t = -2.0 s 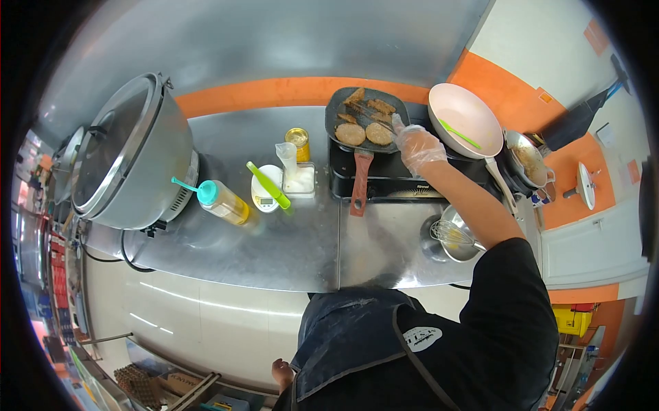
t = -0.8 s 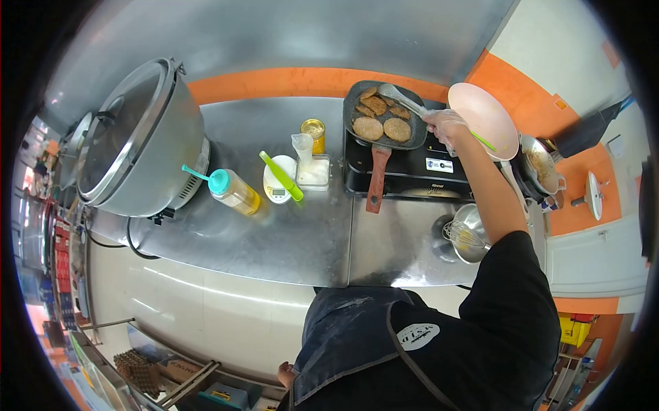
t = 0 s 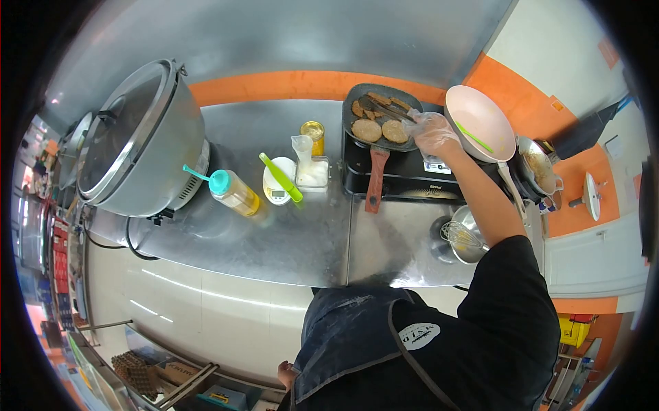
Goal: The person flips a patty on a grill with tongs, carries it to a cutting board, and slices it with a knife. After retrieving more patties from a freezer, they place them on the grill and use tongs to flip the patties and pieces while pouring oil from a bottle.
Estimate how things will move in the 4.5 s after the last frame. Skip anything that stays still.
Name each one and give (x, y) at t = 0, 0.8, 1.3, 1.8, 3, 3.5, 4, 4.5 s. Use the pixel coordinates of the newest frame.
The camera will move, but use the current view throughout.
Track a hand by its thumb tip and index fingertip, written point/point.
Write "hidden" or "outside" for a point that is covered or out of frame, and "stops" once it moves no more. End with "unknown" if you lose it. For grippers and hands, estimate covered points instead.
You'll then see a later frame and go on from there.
metal tongs: (395, 111) (415, 107) (408, 115) (434, 126) (414, 127) (417, 140) (410, 131) (405, 138)
round brown patty: (367, 129) (367, 129) (367, 129) (367, 129) (367, 129) (367, 129) (366, 112) (365, 128)
right hand: (410, 126)/(410, 119) (429, 130)/(430, 119) (431, 131)/(424, 126) (453, 142)/(452, 140) (438, 146)/(434, 139) (446, 147)/(447, 150) (436, 150)/(436, 149) (436, 155)/(434, 146)

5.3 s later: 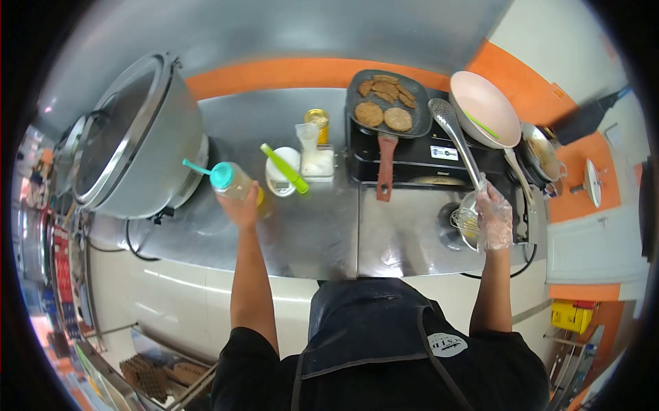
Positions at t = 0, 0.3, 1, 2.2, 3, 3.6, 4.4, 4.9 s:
metal tongs: (461, 149) (484, 172) (500, 184) hidden (486, 182) (453, 121) (442, 138) (447, 131)
oil squeeze bottle with teal cap: (236, 185) (246, 165) (333, 110) (363, 101) (376, 106) (234, 221) (229, 208) (229, 208)
left hand: (255, 183)/(219, 179) (261, 169)/(223, 153) (323, 128)/(324, 88) (360, 117)/(358, 78) (380, 133)/(369, 89) (253, 215)/(217, 214) (259, 273)/(226, 278) (255, 229)/(215, 232)
right hand: (479, 189)/(479, 178) (496, 221)/(496, 210) (508, 229)/(507, 216) unknown

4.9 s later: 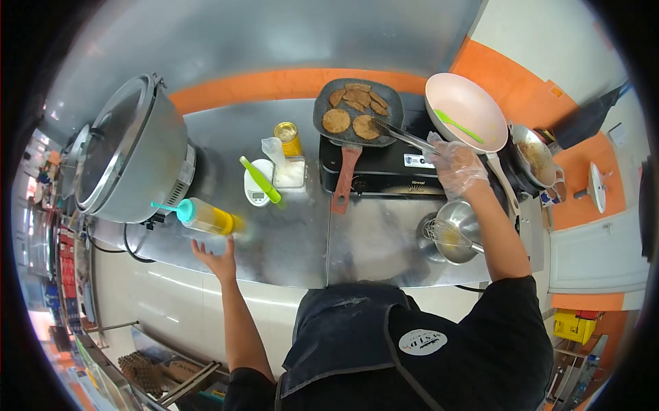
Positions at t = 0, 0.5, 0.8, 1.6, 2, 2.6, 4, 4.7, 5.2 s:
metal tongs: (407, 138) (438, 148) (454, 166) (470, 176) (469, 174) (472, 171) (420, 168) (375, 127) (368, 109)
oil squeeze bottle with teal cap: (206, 217) (209, 203) (261, 161) (336, 140) (322, 138) (346, 139) (202, 250) (185, 210) (185, 210)
left hand: (228, 236)/(194, 238) (220, 195)/(189, 190) (273, 170)/(246, 138) (346, 158)/(333, 124) (339, 150)/(315, 119) (364, 152)/(339, 121) (209, 239)/(178, 245) (225, 308)/(203, 310) (276, 367)/(262, 368)
right hand: (433, 156)/(430, 141) (463, 187)/(466, 171) (475, 205)/(475, 191) (492, 217)/(489, 203) (494, 211)/(488, 198) (497, 208)/(492, 196) (445, 220)/(442, 222) (402, 133)/(403, 145) (383, 118)/(381, 123)

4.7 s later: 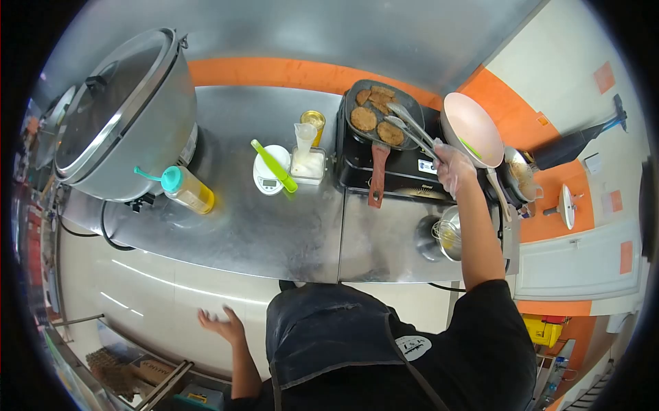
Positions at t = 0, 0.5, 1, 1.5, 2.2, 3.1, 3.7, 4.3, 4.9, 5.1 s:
metal tongs: (414, 132) (405, 114) (409, 116) (403, 116) (411, 110) (411, 113) (404, 114) (423, 116) (417, 118) (416, 117)
left hand: (223, 306)/(198, 308) (267, 368)/(252, 369) (271, 361)/(261, 361) (270, 359)/(262, 358) (269, 360)/(264, 360) (268, 359)/(263, 359) stops
right hand: (438, 142)/(436, 151) (416, 125)/(414, 129) (426, 141)/(427, 129) (423, 140)/(423, 129) (427, 135)/(423, 125) (424, 134)/(418, 125) (415, 132)/(415, 120) (439, 136)/(433, 130) (433, 134)/(432, 131) (426, 134)/(429, 123)

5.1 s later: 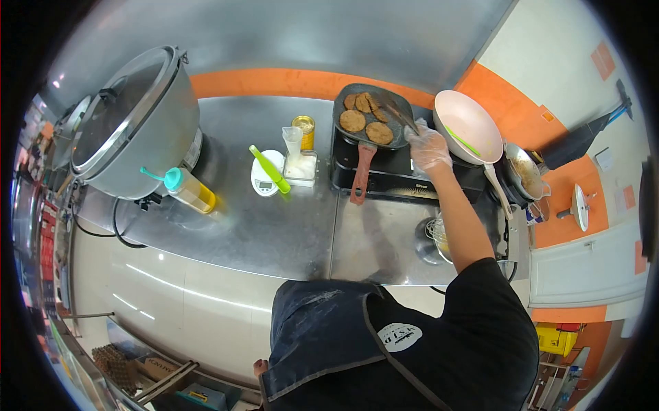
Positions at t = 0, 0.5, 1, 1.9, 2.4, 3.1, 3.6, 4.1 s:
metal tongs: (398, 114) (412, 115) (392, 111) (394, 113) (416, 119) (414, 129) (392, 110) (401, 111)
sliced brown patty strips: (366, 104) (377, 104) (380, 105) (373, 103) (383, 108) (376, 107) (373, 105) (368, 103)
right hand: (409, 129)/(414, 119) (420, 131)/(418, 125) (398, 123)/(414, 114) (402, 126)/(411, 122) (420, 132)/(423, 131) (435, 151)/(428, 142) (398, 127)/(405, 116) (414, 128)/(415, 126)

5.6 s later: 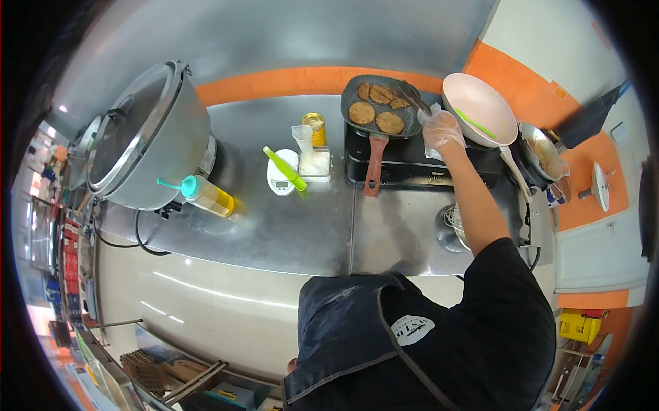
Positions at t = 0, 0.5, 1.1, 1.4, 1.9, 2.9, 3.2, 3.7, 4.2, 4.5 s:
metal tongs: (415, 100) (411, 102) (409, 97) (430, 114) (405, 107) (430, 97) (411, 111) (409, 108) (405, 103) (416, 100)
right hand: (420, 119)/(426, 111) (426, 113)/(419, 108) (426, 110)/(431, 115) (455, 133)/(453, 134) (428, 119)/(429, 124) (451, 112)/(456, 106) (434, 126)/(438, 128) (431, 116)/(429, 123) (427, 128)/(426, 106) (436, 119)/(433, 104)

